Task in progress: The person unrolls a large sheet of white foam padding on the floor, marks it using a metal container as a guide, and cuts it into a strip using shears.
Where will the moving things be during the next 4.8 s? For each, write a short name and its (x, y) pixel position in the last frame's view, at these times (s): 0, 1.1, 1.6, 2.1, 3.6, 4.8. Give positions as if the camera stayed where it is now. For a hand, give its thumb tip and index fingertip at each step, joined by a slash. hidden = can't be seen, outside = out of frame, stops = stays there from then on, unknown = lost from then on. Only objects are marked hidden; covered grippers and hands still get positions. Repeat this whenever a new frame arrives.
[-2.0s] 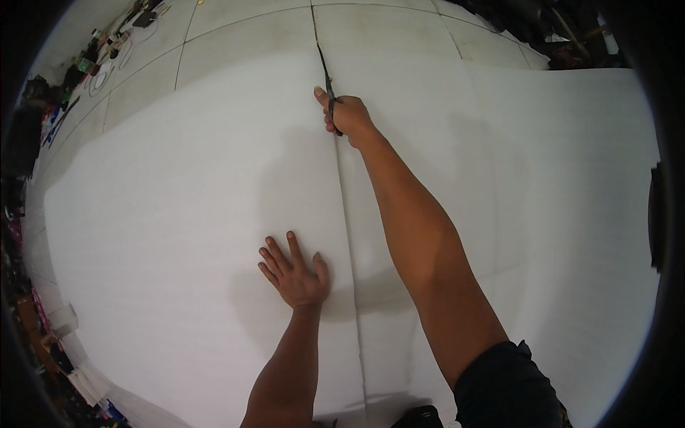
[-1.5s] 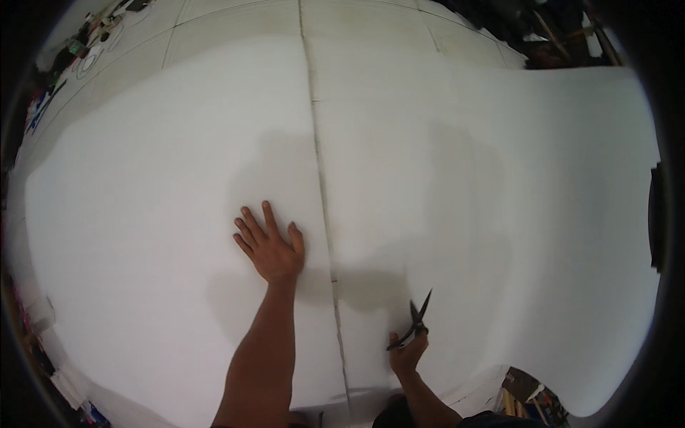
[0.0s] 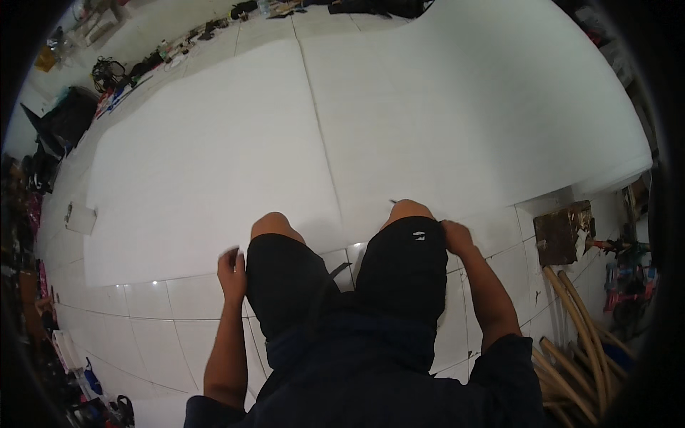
long white foam sheet with roll: (482, 123) (446, 124) (519, 13) hidden (79, 135) (21, 152)
left hand: (243, 255)/(239, 249) (296, 393)/(289, 376) (342, 393)/(319, 373) unknown
right hand: (439, 235)/(442, 229) (389, 217)/(394, 212) (537, 82)/(533, 83) (181, 176)/(197, 82) (74, 160)/(83, 153) (32, 184)/(36, 181)

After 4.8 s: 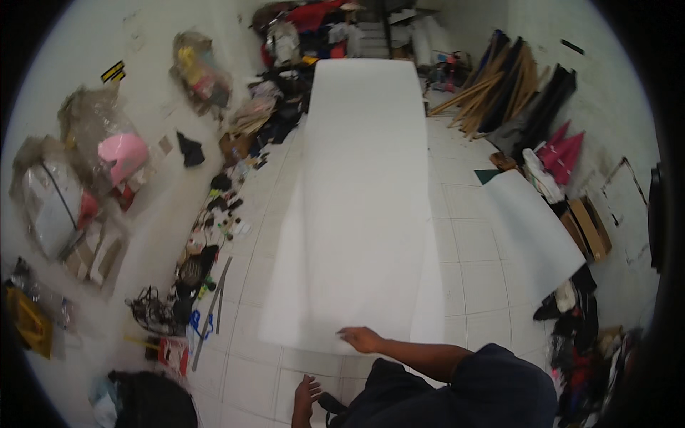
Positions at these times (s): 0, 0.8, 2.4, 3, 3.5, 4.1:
rectangular metal can: hidden hidden (377, 334) (378, 336) (370, 368) (365, 371)
long white foam sheet with roll: (364, 198) (384, 246) (368, 292) (357, 306) (354, 314) (370, 309)
left hand: (306, 375)/(314, 379) (282, 354)/(298, 359) (337, 330)/(340, 334) (337, 329)/(339, 334) (339, 331)/(339, 337) (341, 333)/(337, 336)
right hand: (343, 338)/(338, 334) (413, 374)/(406, 367) (375, 326)/(382, 317) (377, 333)/(384, 331) (373, 372)/(379, 371) (371, 370)/(374, 365)

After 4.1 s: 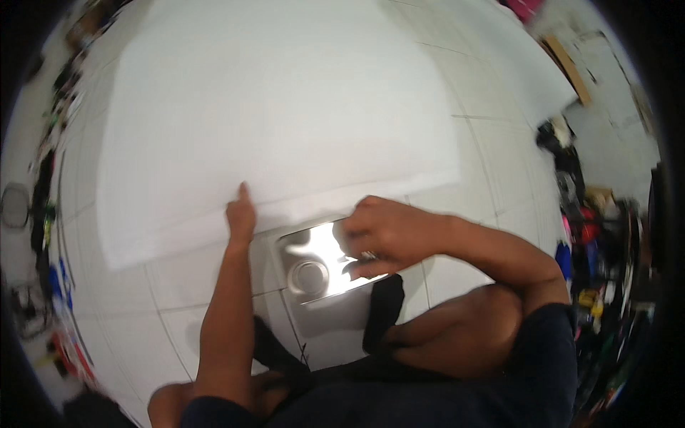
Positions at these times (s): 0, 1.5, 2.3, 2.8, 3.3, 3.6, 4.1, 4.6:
rectangular metal can: (330, 265) (325, 272) (325, 272) (325, 272) (318, 270) (327, 264) (339, 200) (287, 129)
long white foam sheet with roll: (284, 102) (265, 125) (269, 124) (215, 16) stops
left hand: (236, 188)/(234, 198) (190, 236)/(168, 265) (251, 244)/(250, 222) (252, 243)/(250, 220) (253, 240)/(250, 217) (255, 237)/(251, 215) (256, 237)/(251, 215) (253, 250)/(248, 224)
right hand: (355, 259)/(358, 241) (437, 167)/(452, 165) (440, 167)/(455, 164) (419, 152)/(432, 137) (368, 294)/(351, 259) (376, 291)/(352, 246) (391, 243)/(382, 188) (319, 160)/(313, 115)

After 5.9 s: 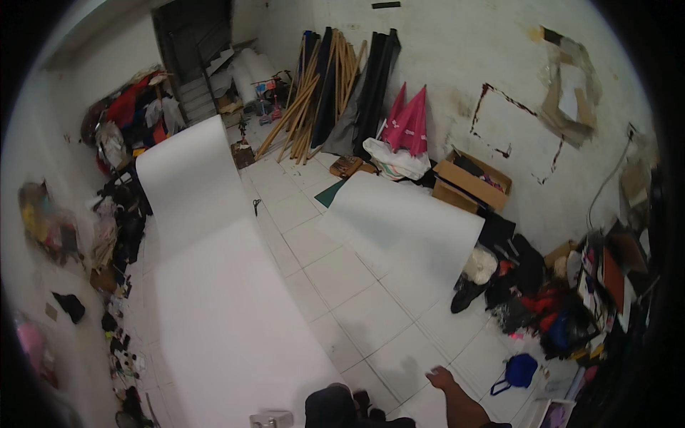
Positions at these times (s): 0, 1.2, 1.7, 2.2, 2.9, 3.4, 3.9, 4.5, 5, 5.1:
long white foam sheet with roll: (214, 262) (214, 262) (214, 262) (214, 262) (214, 262) (214, 262) (196, 177) (194, 168) (203, 192) (202, 192)
left hand: (282, 425)/(283, 424) (286, 273)/(286, 284) (234, 181)/(231, 187) (267, 186)/(268, 195) (223, 153)/(223, 159) (261, 136)/(267, 138) (258, 139)/(264, 141) (245, 139)/(248, 143) (277, 137)/(282, 140) (286, 138)/(290, 140)
right hand: (424, 377)/(433, 373) (360, 173)/(363, 175) (327, 176)/(329, 179) (296, 137)/(301, 138) (236, 130)/(236, 129) (228, 134)/(226, 135) (222, 139)/(220, 138) (228, 138)/(224, 141) (224, 146)/(223, 147) (226, 150)/(225, 152)

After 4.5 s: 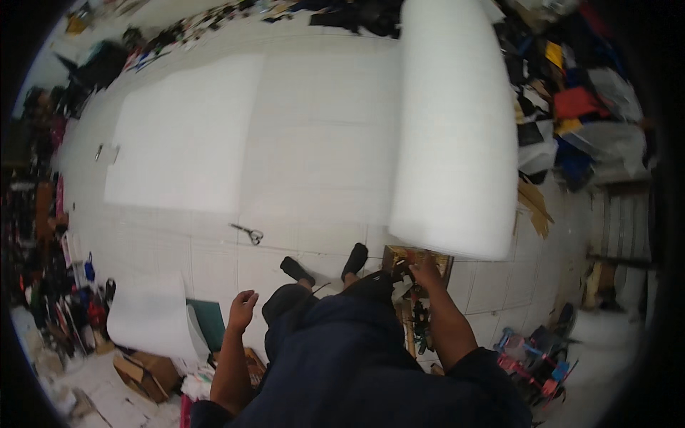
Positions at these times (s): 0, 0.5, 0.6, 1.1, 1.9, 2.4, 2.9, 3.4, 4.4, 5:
long white foam sheet with roll: (337, 134) (294, 146) (284, 143) (230, 144) (230, 144) (256, 177) (261, 173) (261, 174) (257, 172) (258, 155)
left hand: (257, 295)/(254, 293) (239, 343)/(242, 343) (228, 348)/(232, 349) (194, 309)/(197, 308) (188, 266)/(194, 269) (205, 201)/(209, 209) (204, 200)/(210, 200) (203, 201)/(209, 199) (206, 200)/(211, 199) (233, 213)/(233, 199)
right hand: (410, 263)/(425, 249) (394, 241)/(405, 238) (360, 238)/(372, 234) (229, 272)/(239, 263) (193, 279)/(199, 281) (239, 215)/(237, 209) (242, 215)/(241, 211) (249, 215)/(254, 214) (238, 214)/(237, 208) (240, 215)/(239, 209)

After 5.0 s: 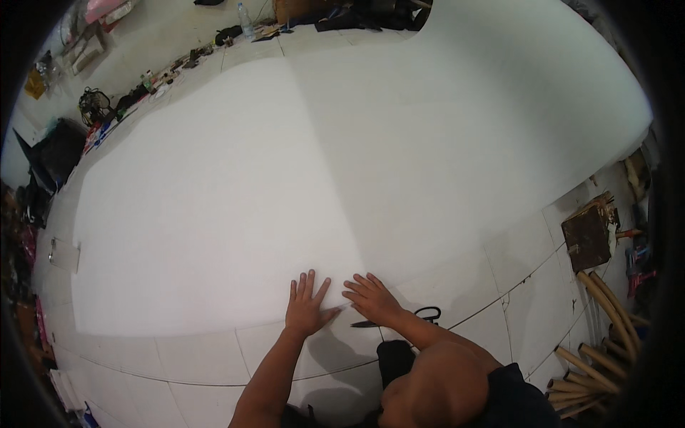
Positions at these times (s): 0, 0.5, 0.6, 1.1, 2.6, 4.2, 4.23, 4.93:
black shears: (405, 319) (407, 322) (408, 320) (405, 334) (365, 280) (334, 178) (333, 178) (322, 151)
left hand: (339, 308)/(328, 277) (339, 311)/(339, 289) (339, 309)/(341, 288) (358, 303)/(359, 286) (354, 303)/(354, 294) (376, 315)/(372, 285) (376, 315)/(372, 285) (351, 244)/(332, 220)
right hand: (359, 305)/(352, 293) (432, 331)/(428, 319) (433, 329)/(429, 317) (421, 365)/(424, 363) (361, 294)/(369, 309) (326, 181)/(339, 201) (325, 180)/(338, 199) (314, 152)/(324, 167)

